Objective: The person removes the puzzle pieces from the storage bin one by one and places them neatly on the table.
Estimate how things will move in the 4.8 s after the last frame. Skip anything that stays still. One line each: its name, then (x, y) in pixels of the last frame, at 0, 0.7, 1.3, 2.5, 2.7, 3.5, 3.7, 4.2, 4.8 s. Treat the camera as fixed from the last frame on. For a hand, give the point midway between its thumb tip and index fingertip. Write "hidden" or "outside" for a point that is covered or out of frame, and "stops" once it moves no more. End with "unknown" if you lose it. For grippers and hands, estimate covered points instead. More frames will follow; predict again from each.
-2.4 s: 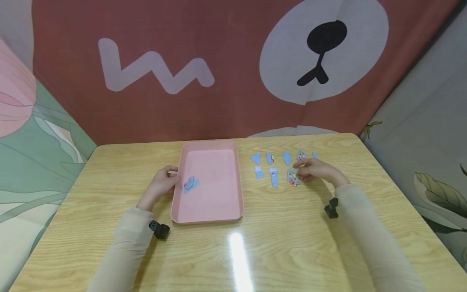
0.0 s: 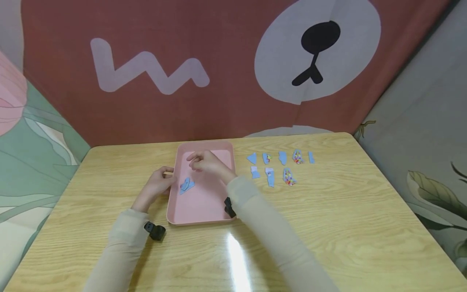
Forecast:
small blue patterned puzzle piece: (185, 184) (185, 184) (185, 186) (194, 171) (197, 166) (239, 162) (251, 162) (274, 164) (295, 169)
right hand: (191, 163) (186, 177) (189, 184) (198, 169) (201, 165) (242, 158) (253, 159) (278, 158) (300, 165)

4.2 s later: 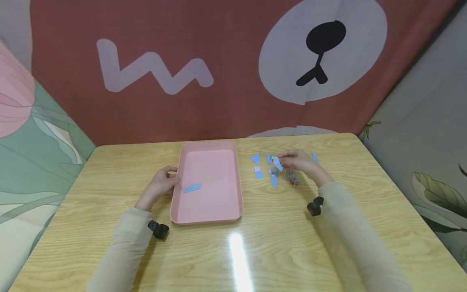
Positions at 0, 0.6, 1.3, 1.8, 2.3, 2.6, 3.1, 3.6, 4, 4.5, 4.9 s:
small blue patterned puzzle piece: (278, 164) (299, 169) (306, 172) stops
right hand: (281, 158) (304, 165) (311, 169) (311, 170) (310, 170) (295, 164) (247, 159) (214, 163) (200, 169) (192, 172) (193, 176)

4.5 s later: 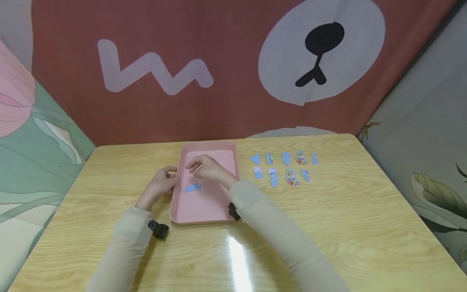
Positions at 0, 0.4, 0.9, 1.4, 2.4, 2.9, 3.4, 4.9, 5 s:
long plain blue puzzle piece: (193, 187) (193, 187) (193, 187) (191, 188) (200, 173) (219, 161) (244, 157) (315, 166) (316, 167)
right hand: (192, 172) (192, 176) (195, 184) (196, 188) (202, 172) (222, 160) (248, 157) (319, 166) (320, 167)

